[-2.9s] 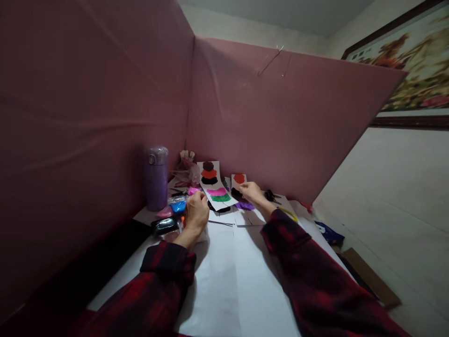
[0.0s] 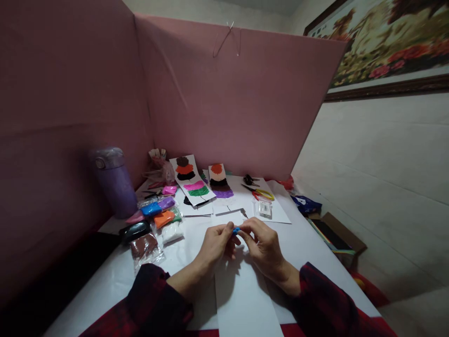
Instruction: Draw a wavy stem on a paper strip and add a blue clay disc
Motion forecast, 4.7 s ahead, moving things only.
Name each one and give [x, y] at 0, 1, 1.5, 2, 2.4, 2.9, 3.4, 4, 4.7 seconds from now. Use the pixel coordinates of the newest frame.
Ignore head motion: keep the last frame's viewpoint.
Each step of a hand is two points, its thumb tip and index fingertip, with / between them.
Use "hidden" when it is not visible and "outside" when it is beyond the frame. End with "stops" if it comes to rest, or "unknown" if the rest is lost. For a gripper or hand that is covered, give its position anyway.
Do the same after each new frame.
small blue clay piece: [236, 230] [226, 233] [221, 235] [226, 246] [227, 249] [226, 237] [217, 229] stops
left hand: [239, 223]/[238, 238] [213, 227]/[218, 221] [225, 240]/[228, 236] [225, 247]/[228, 246] [225, 248]/[228, 247] [227, 238]/[227, 238] [223, 229]/[219, 224] stops
right hand: [240, 231]/[238, 236] [245, 230]/[244, 235] [239, 238]/[236, 241] [239, 237]/[236, 241] [239, 237]/[236, 241] [239, 237]/[236, 240] [232, 253]/[224, 253] [234, 257]/[224, 265] [236, 260]/[230, 271]

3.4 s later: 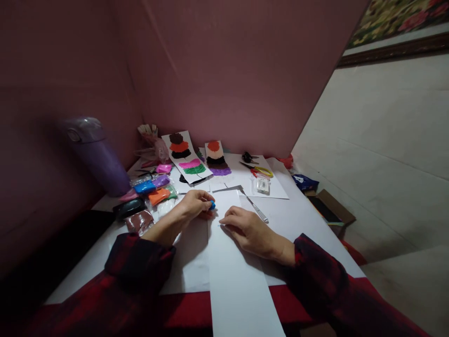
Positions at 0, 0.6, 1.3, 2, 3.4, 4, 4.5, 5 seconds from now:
small blue clay piece: [213, 205] [213, 205] [213, 206] [213, 206] [214, 207] [227, 213] [227, 213] [213, 191]
left hand: [218, 205]/[215, 201] [216, 205]/[213, 204] [215, 206]/[214, 204] [215, 206]/[214, 204] [217, 206]/[214, 205] [231, 209]/[229, 210] [232, 204]/[229, 211] [219, 187]/[214, 190]
right hand: [227, 227]/[219, 227] [229, 231]/[219, 237] [231, 232]/[225, 243] [230, 233]/[222, 240] [236, 233]/[218, 243] [232, 212]/[231, 214] [230, 214]/[230, 214] [248, 196]/[245, 192]

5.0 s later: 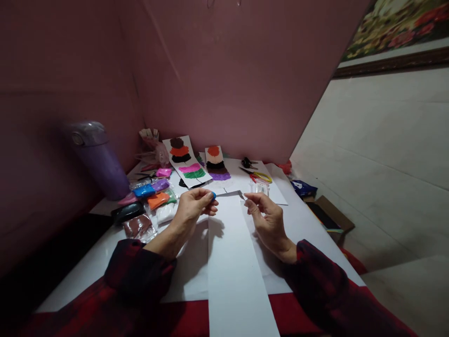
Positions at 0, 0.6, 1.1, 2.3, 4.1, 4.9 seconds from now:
left hand: [219, 192]/[214, 195] [207, 203]/[207, 194] [207, 209]/[215, 204] [206, 209]/[216, 209] unknown
right hand: [248, 201]/[244, 197] [232, 222]/[231, 225] [232, 222]/[231, 224] [230, 222]/[229, 222] [165, 158]/[165, 163] [233, 210]/[234, 219]

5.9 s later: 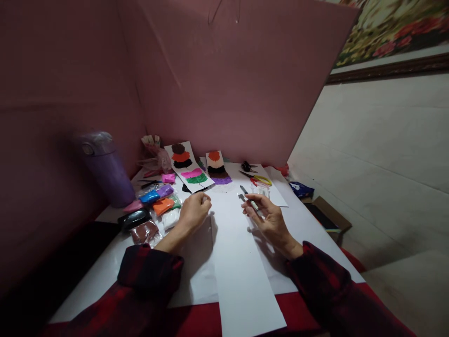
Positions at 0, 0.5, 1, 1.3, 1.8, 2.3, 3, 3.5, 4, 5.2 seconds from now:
black pen: [250, 200] [244, 196] [240, 198] [239, 199] [239, 199] [238, 200] [238, 202] [238, 204] [239, 207] [244, 217]
left hand: [208, 202]/[212, 202] [210, 196]/[210, 206] [217, 204]/[214, 208] [217, 213]/[216, 217] [217, 215]/[216, 218] [218, 214]/[216, 217] [217, 215]/[215, 216] [217, 214]/[215, 216] [217, 215]/[214, 217] [214, 219]/[215, 217]
right hand: [248, 207]/[247, 198] [240, 190]/[245, 192] [235, 195]/[233, 194] [232, 197]/[233, 197] [232, 198]/[232, 199] [231, 200]/[230, 200] [232, 202]/[229, 202] [232, 203]/[230, 204] [233, 206]/[231, 206] [237, 217]/[235, 217]

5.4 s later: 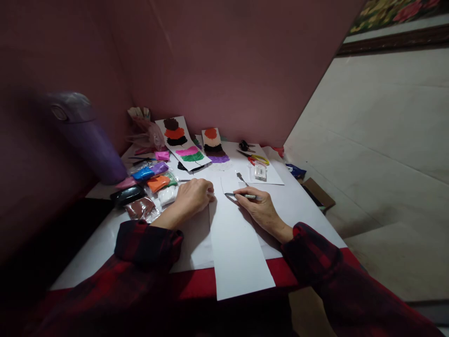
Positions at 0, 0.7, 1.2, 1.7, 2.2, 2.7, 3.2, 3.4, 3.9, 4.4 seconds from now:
black pen: [242, 196] [246, 204] [246, 208] [247, 214] [249, 220] [255, 227] [262, 234] [264, 237] [268, 247] [274, 260]
right hand: [236, 195]/[233, 195] [239, 203]/[235, 201] [239, 208]/[236, 206] [240, 214]/[237, 213] [241, 220]/[238, 219] [247, 226]/[244, 225] [254, 233]/[250, 231] [256, 236]/[251, 235] [259, 246]/[254, 244] [263, 257]/[258, 262]

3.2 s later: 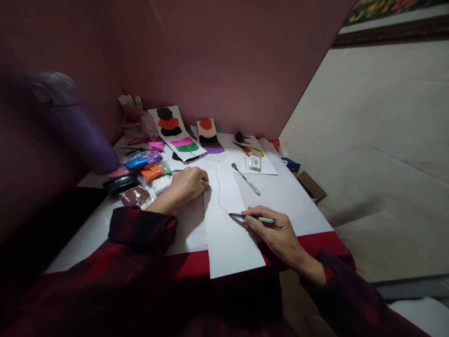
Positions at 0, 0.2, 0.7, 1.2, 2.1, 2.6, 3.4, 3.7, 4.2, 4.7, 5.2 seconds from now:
black pen: [254, 218] [255, 221] [259, 230] [264, 241] [273, 219] [271, 245] [235, 172] [234, 172] [232, 172] stops
right hand: [246, 218]/[242, 217] [248, 221]/[244, 220] [251, 230]/[246, 228] [254, 239]/[249, 244] [262, 211]/[259, 219] [259, 231]/[258, 249] [229, 172]/[229, 172] [227, 170]/[228, 172] [226, 171]/[225, 170] stops

